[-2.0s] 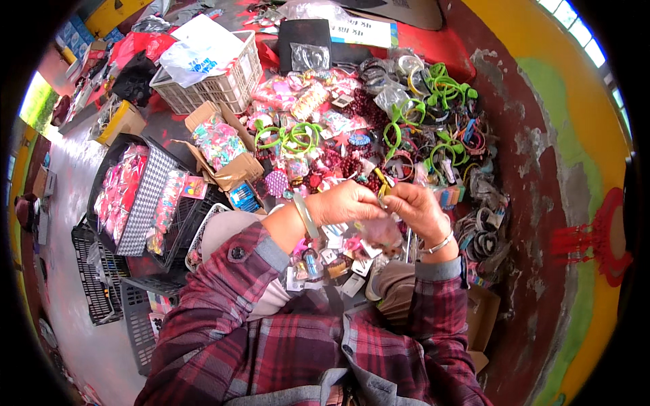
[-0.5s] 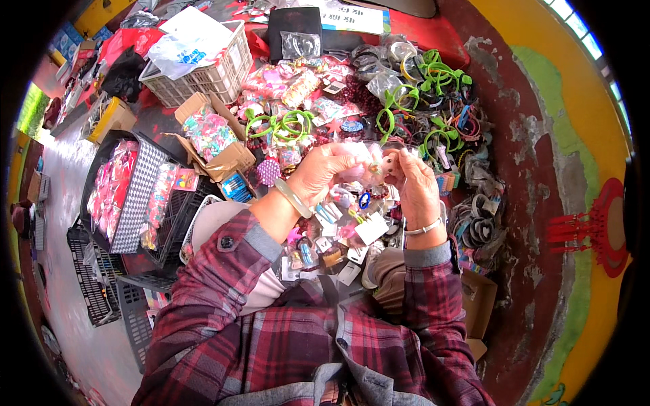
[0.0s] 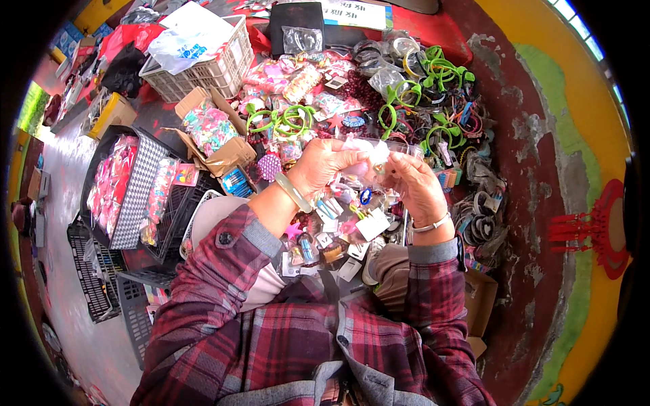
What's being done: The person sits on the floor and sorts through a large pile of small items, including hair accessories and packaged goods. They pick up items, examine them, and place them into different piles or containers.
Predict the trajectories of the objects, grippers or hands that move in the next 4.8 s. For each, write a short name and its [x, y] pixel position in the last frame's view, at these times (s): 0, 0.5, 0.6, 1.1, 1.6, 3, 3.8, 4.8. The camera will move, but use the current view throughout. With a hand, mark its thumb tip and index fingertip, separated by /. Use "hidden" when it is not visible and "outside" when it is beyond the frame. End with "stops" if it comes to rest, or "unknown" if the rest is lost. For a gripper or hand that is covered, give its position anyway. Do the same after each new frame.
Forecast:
clear packet with pink fluffy hair accessories: [374, 162] [373, 157] [377, 150] [358, 137] [163, 165] hidden hidden hidden
left hand: [362, 155]/[368, 155] [369, 155]/[375, 154] [370, 155]/[374, 154] [333, 139]/[336, 138] [149, 179]/[153, 172] [120, 142]/[131, 139] [315, 209]/[316, 210] [331, 187]/[333, 187]
right hand: [399, 154]/[387, 165] [400, 161]/[395, 157] [407, 154]/[405, 150] [398, 138]/[388, 137] [361, 171]/[356, 174] [365, 212]/[359, 211] [348, 291]/[348, 288] [345, 289]/[350, 283]

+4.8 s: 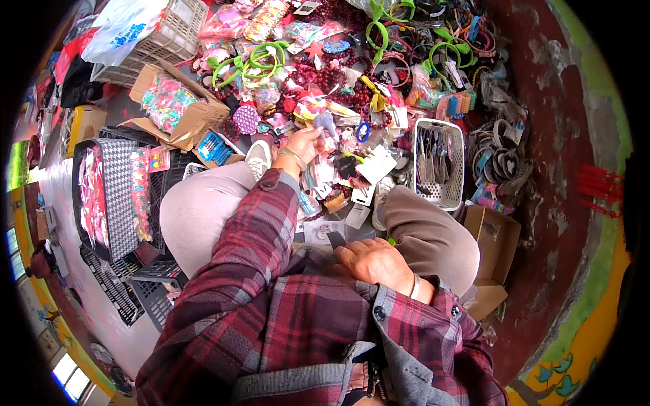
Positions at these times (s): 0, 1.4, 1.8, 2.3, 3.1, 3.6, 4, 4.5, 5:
small yellow hair clip: [353, 157] [353, 157] [353, 157] [345, 139] hidden hidden hidden hidden hidden
lavender fuzzy scrunchie: [325, 125] [330, 111] stops
cartoon character patch with black back: hidden [348, 170] [348, 170] [348, 170] [343, 145] [352, 127] [351, 130] [381, 121] [384, 123]
left hand: [319, 128]/[322, 128] [331, 145]/[331, 148] [342, 168]/[347, 154] [332, 137]/[330, 135] [342, 147]/[346, 146] [350, 137]/[357, 128] [347, 138]/[354, 125] [360, 121]/[376, 93] [360, 120]/[385, 107]
right hand: [342, 268]/[347, 259] [352, 266]/[353, 258] [358, 263]/[361, 258] [353, 266]/[356, 259] [354, 265]/[356, 260] [350, 265]/[351, 258] stops

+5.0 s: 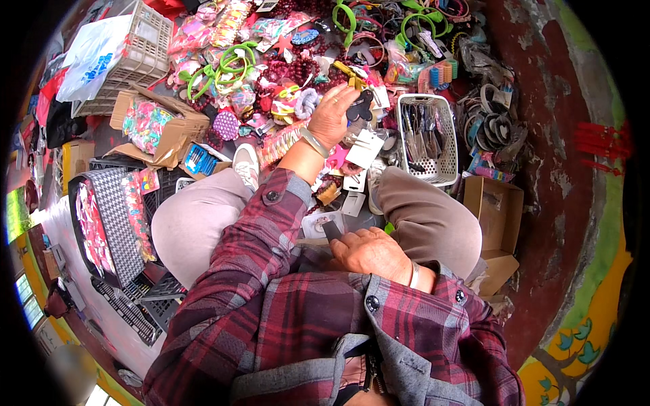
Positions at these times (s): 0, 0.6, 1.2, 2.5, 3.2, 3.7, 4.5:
cartoon character patch with black back: [360, 107] [342, 103] [327, 113] [310, 81] [310, 81] hidden hidden
long pack of pink and white hair clips: [279, 144] [279, 144] [279, 144] [279, 144] [263, 135] [256, 103] [302, 130]
left hand: [336, 107]/[358, 89] [341, 105]/[344, 98] [329, 114]/[329, 113] [273, 161]/[274, 163] [288, 150]/[292, 154] [295, 112]/[306, 115] [296, 86]/[312, 90]

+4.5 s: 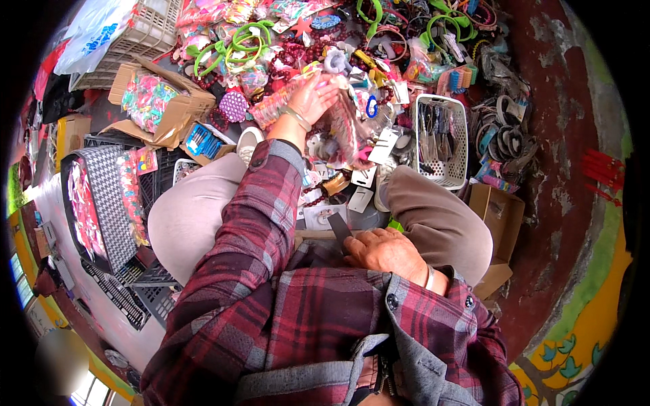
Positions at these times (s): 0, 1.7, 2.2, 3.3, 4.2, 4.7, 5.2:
long pack of pink and white hair clips: [345, 127] [316, 91] [319, 90] [66, 265] [123, 191] [122, 196] [121, 201]
long pack of pink and yellow hair clips: [276, 104] [276, 104] [276, 104] [276, 104] [276, 104] [276, 104] [298, 100]
left hand: [315, 72]/[331, 78] [311, 101]/[316, 85] [311, 102]/[317, 85] [96, 158]/[93, 144] [142, 185]/[146, 182] [159, 105]/[167, 103] [288, 98]/[284, 88]
right hand: [355, 258]/[356, 247] [355, 259]/[356, 249] [354, 259]/[356, 249] [335, 232]/[341, 221] [332, 231]/[340, 224] [343, 261]/[349, 256] [366, 252]/[368, 246]

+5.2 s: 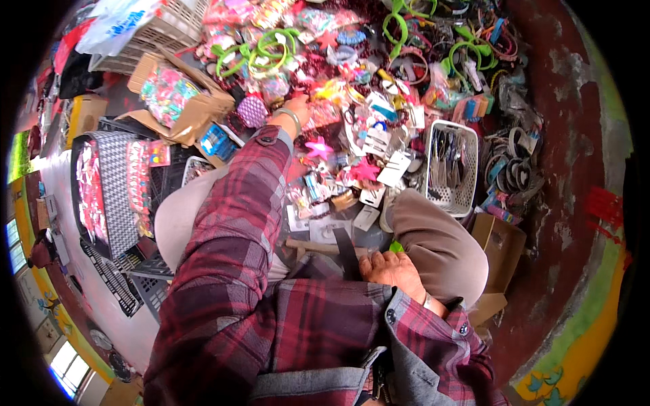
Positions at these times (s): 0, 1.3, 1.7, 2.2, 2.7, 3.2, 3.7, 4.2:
long pack of pink and yellow hair clips: [318, 114] [167, 153] [136, 175] [137, 172] [139, 176] stops
left hand: [308, 111]/[306, 100] [163, 157]/[165, 155] [140, 186]/[141, 185] [141, 184]/[143, 177] [118, 144]/[128, 131] [215, 87]/[244, 87] unknown
right hand: [367, 273]/[370, 267] [353, 258]/[349, 252] [345, 250]/[349, 245] [341, 255]/[344, 248] [347, 262]/[351, 258] [375, 269]/[379, 267] [368, 272]/[374, 269] [331, 206]/[326, 198]

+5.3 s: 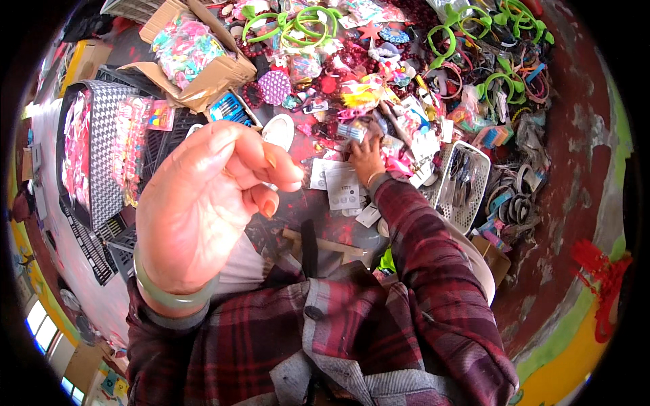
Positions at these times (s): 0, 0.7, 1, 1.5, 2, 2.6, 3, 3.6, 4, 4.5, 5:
white printed packaging cards: [342, 186] [342, 186] [342, 186] [347, 178] [360, 150] [359, 172] stops
heap of mixed hair accessories: [398, 137] [423, 121] [422, 143] [434, 158] [420, 134] [404, 104] [402, 98] [418, 106] [415, 118] stops
left hand: [212, 125]/[242, 158] [211, 134]/[247, 161] [228, 142]/[275, 171] [246, 133]/[287, 163] [244, 136]/[283, 166] [196, 119]/[230, 145] [185, 121]/[215, 147] [178, 122]/[218, 124] [198, 92]/[243, 87] [197, 51]/[232, 48] [226, 40]/[256, 40]
right hand: [355, 161]/[352, 152] [422, 127]/[420, 120] [397, 129]/[393, 119] [340, 202]/[334, 195] [395, 145]/[391, 133] [334, 105]/[325, 96] [376, 107]/[373, 100] [429, 123]/[429, 121] [446, 137]/[439, 128] [466, 209]/[462, 195] [466, 278]/[468, 268]

